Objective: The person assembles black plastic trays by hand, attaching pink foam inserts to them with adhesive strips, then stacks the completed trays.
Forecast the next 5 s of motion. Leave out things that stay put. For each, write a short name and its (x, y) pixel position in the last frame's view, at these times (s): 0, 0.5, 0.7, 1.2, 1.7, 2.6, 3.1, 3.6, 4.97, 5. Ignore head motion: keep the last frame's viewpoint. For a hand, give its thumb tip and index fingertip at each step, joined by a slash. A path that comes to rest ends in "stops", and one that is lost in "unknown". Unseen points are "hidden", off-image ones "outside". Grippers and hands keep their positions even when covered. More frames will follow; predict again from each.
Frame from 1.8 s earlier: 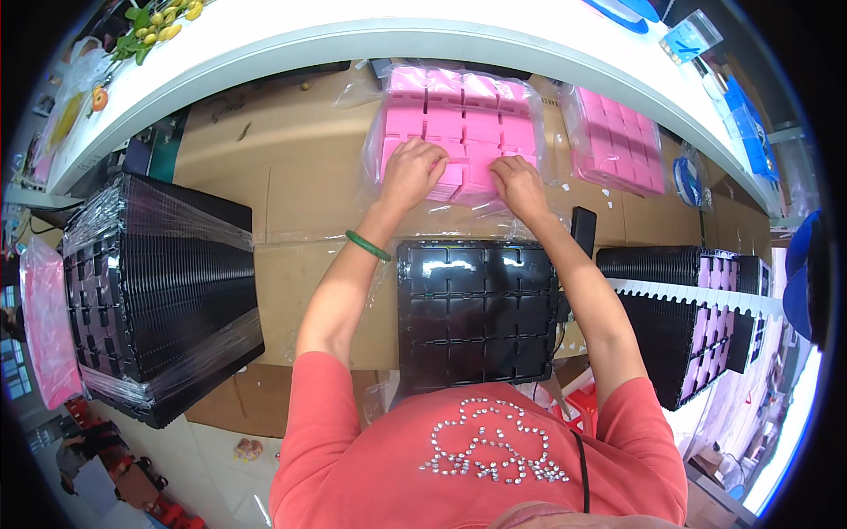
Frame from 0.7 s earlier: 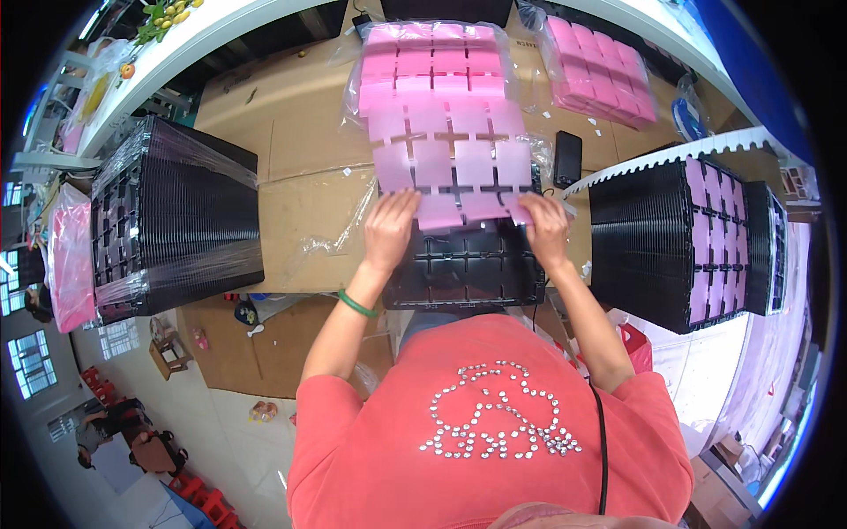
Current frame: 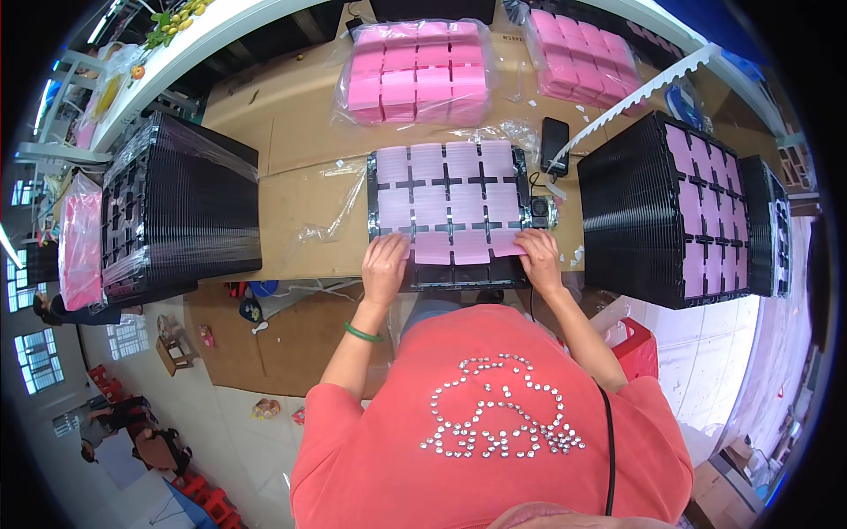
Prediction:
left hand: (401, 257)/(404, 239) (396, 274)/(401, 256) (396, 285)/(403, 267) (405, 260)/(401, 246) (423, 204)/(398, 173) (424, 286)/(406, 253) (416, 286)/(398, 253) (406, 291)/(390, 260) (426, 256)/(399, 231) (426, 257)/(399, 232)
right hand: (523, 254)/(518, 242) (527, 270)/(521, 258) (529, 279)/(523, 268) (525, 227)/(522, 212) (482, 199)/(499, 167) (497, 288)/(503, 250) (496, 285)/(504, 252) (486, 285)/(495, 258) (516, 257)/(514, 242) (515, 256)/(513, 241)

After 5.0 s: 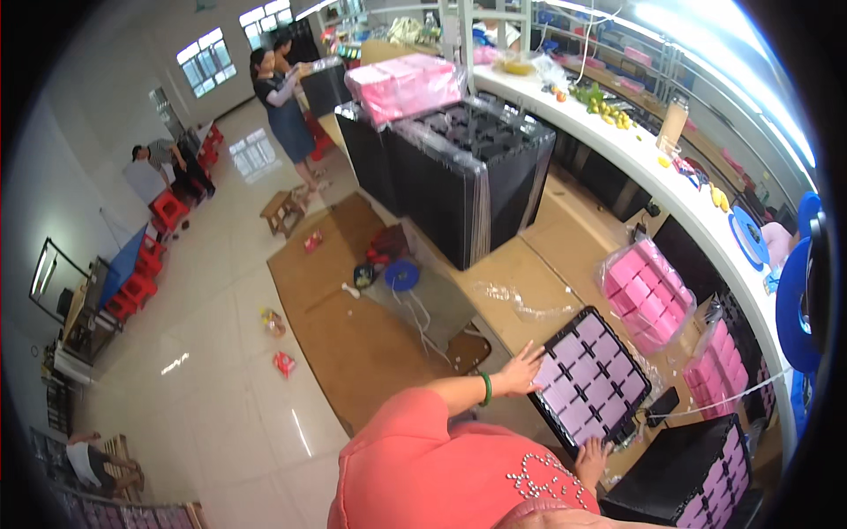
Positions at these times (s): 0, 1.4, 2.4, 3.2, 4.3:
pink foam insert sheet: (589, 381) (589, 381) (589, 381) (588, 378) (704, 504)
black plastic tray: (589, 382) (589, 382) (581, 383) (589, 380) (705, 505)
left hand: (540, 391)/(543, 362) (517, 393)/(521, 373) (525, 364)/(528, 343) (530, 346)/(521, 348) (677, 484)/(679, 471)
right hand: (580, 447)/(587, 438) (563, 445)/(571, 437) (597, 441)/(604, 441) (616, 437)/(611, 437) unknown

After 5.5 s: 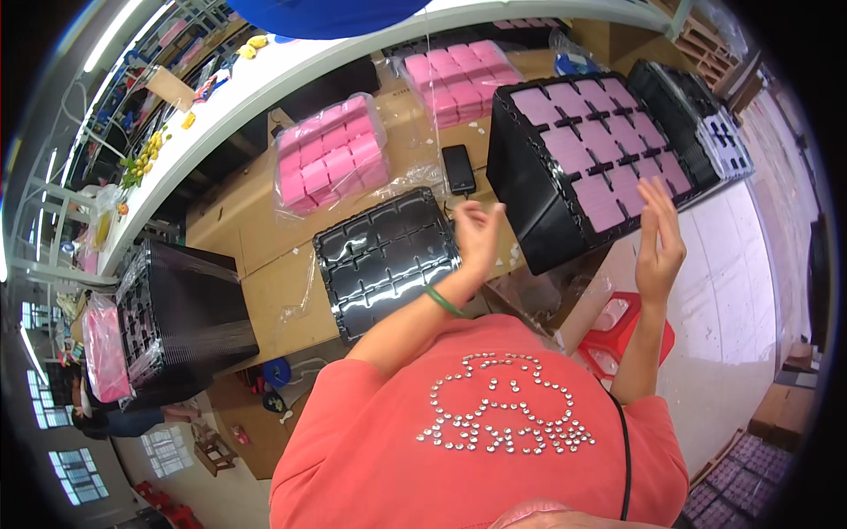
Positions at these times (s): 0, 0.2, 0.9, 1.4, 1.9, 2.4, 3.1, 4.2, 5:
long white adhesive strip: (434, 126) (434, 126) (389, 172) (402, 216) (390, 224) (397, 222) (395, 226) (404, 222) (405, 220)
small white adhesive tab: hidden hidden hidden hidden (444, 291) (445, 287) (442, 274) (446, 276) hidden
left hand: (504, 209)/(481, 203) (453, 195)/(426, 185) (425, 261)/(404, 250) (430, 292)/(424, 282) (405, 296)/(406, 288) (403, 302)/(410, 293) (399, 322)/(406, 312) (405, 320)/(412, 310) (409, 300)/(420, 291)
right hand: (646, 208)/(641, 192) (571, 266)/(563, 257) (444, 290)/(439, 279) (446, 300)/(442, 295) (449, 289)/(450, 286) (447, 282)/(449, 282) (446, 276)/(448, 272) (449, 278)/(448, 278) (512, 287)/(515, 284)

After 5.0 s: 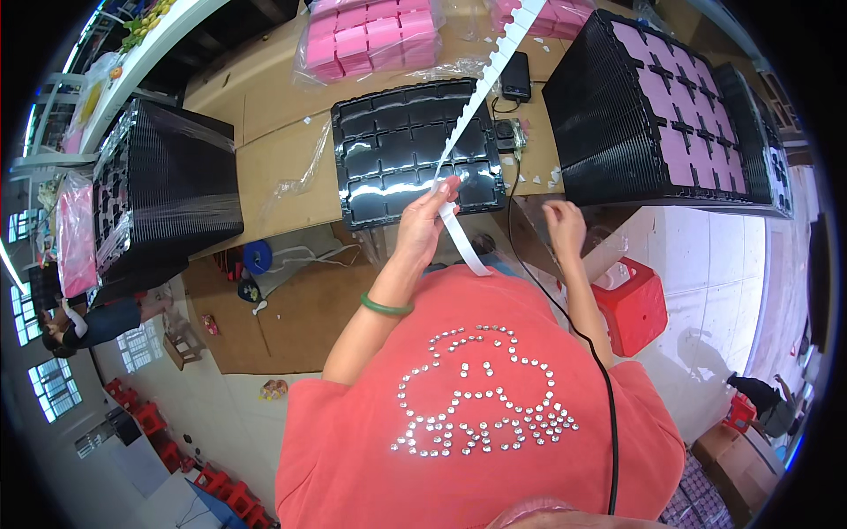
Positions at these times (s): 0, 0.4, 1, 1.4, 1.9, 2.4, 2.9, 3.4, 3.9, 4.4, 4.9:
long white adhesive strip: (484, 86) (497, 84) (507, 72) (502, 73) (506, 76) (452, 96) (451, 101) (474, 99) (484, 90) (478, 55) (529, 103)
small white adhesive tab: hidden hidden hidden hidden hidden hidden hidden hidden hidden (438, 171) (365, 119)
left hand: (443, 187)/(455, 182) (443, 183)/(453, 178) (413, 203)/(426, 197) (397, 201)/(411, 193) (398, 203)/(410, 195) (394, 198)/(406, 191) (431, 199)/(442, 196) (451, 192)/(461, 189) (459, 191)/(471, 184) (407, 182)/(420, 168) (406, 204)/(417, 192)
right hand: (546, 211)/(549, 209) (462, 207)/(461, 203) (467, 100)/(469, 99) (464, 92)/(469, 90) (462, 104)/(463, 102) (530, 178)/(532, 181) (544, 261)/(546, 261) (553, 265)/(551, 261) (471, 203)/(465, 202) (450, 171)/(451, 167) (370, 115)/(374, 113)

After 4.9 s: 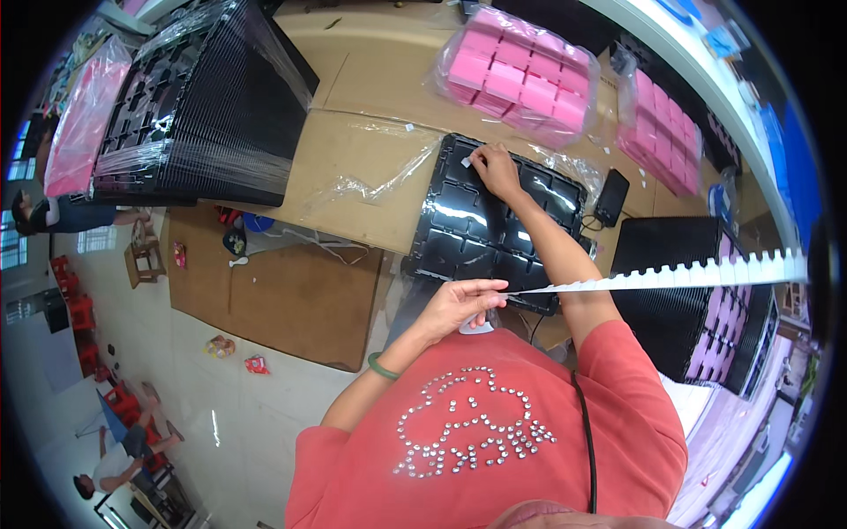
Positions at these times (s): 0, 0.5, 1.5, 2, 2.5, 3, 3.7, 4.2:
long white adhesive strip: (642, 279) (601, 228) (586, 118) (556, 106) (563, 110) (576, 262) (484, 338) (378, 253)
left hand: (497, 299)/(506, 285) (498, 298)/(509, 283) (479, 215)/(473, 188) (478, 186)/(469, 172) (466, 195)/(458, 177) (466, 268)/(471, 277) (404, 271)/(414, 276) (401, 246)/(407, 254)
right hand: (474, 161)/(478, 160) (488, 165)/(491, 164) (493, 168)/(500, 168) (474, 158)/(480, 156) (477, 182)/(479, 178) (494, 265)/(476, 246) (459, 252)/(464, 251) (451, 240)/(454, 239)

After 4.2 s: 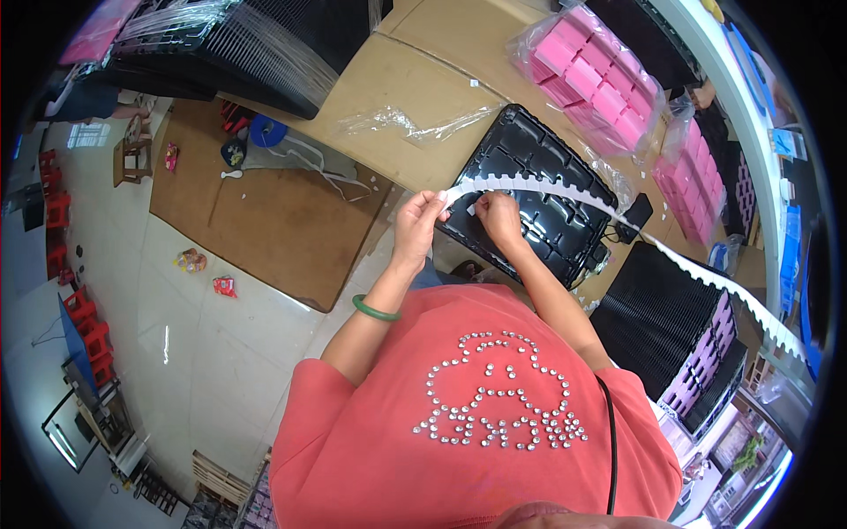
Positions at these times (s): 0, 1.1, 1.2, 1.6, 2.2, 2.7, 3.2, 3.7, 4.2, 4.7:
long white adhesive strip: (602, 205) (698, 275) (705, 281) (714, 295) (736, 280) stops
pink foam insert sheet: (593, 75) (593, 75) (593, 75) (593, 75) (593, 75) (593, 75) (606, 73) (612, 74) (611, 128) (557, 191)
left hand: (442, 196)/(446, 206) (497, 237)/(497, 225) (510, 241)/(511, 228) (594, 271)/(604, 246) (527, 203)/(527, 198) (529, 103)/(533, 91) (569, 86)/(573, 80) (588, 84)/(590, 80) (546, 135)/(562, 129) (477, 198)/(500, 194)
right hand: (478, 205)/(482, 205) (551, 302)/(552, 302) (553, 311)/(554, 311) (552, 346)/(551, 343) (586, 273)/(588, 268) (601, 126)/(604, 120) (595, 122)/(600, 117) (616, 126)/(623, 116) (605, 205)/(614, 196) (552, 259)/(557, 254)

